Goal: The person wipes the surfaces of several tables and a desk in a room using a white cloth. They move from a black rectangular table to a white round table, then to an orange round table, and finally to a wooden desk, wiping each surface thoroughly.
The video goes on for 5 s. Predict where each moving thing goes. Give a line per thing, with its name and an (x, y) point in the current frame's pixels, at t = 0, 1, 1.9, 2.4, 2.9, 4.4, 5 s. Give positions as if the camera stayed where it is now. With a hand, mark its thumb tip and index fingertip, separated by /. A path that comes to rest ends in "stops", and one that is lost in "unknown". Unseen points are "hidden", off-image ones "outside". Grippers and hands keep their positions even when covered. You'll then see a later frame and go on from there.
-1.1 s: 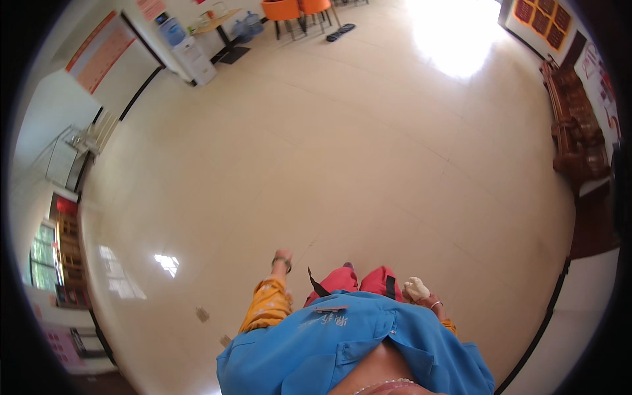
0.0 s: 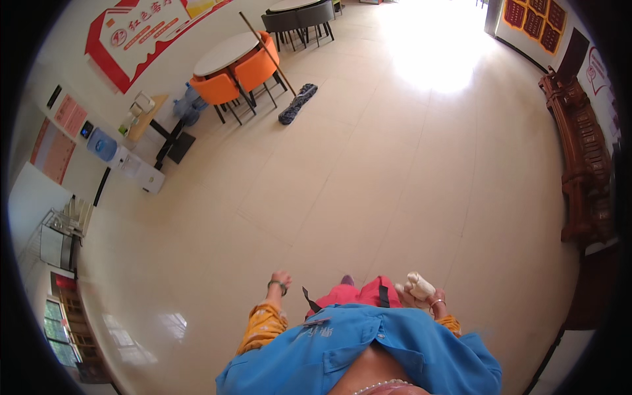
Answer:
white cloth: (419, 286) (418, 114) (425, 57) (433, 46) (442, 33) (441, 6) (437, 2)
left hand: (287, 274)/(289, 275) (302, 130)/(305, 132) (345, 53)/(346, 54) (392, 18)/(391, 20) (392, 14)/(392, 16) outside outside
right hand: (426, 296)/(430, 291) (419, 115)/(422, 122) (427, 59)/(430, 65) (434, 46)/(436, 50) (443, 32)/(445, 36) (443, 7)/(445, 10) (437, 2)/(438, 5)

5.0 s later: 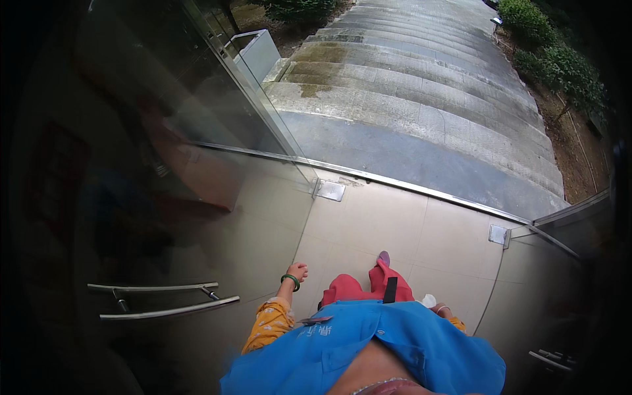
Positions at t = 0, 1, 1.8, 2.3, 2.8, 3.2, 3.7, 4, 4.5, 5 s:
white cloth: (428, 301) (347, 114) (227, 44) hidden hidden hidden hidden hidden hidden hidden
left hand: (305, 268)/(306, 267) (312, 229)/(314, 232) (363, 211)/(361, 214) (392, 257)/(391, 257) (370, 305)/(368, 302) (384, 357)/(384, 355) outside outside outside outside
right hand: (426, 308)/(430, 309) (336, 104)/(343, 104) (351, 114)/(354, 114) (336, 150)/(337, 152) (335, 203)/(337, 202) (275, 316)/(278, 316) (259, 370)/(260, 369) (254, 377)/(254, 377) outside outside

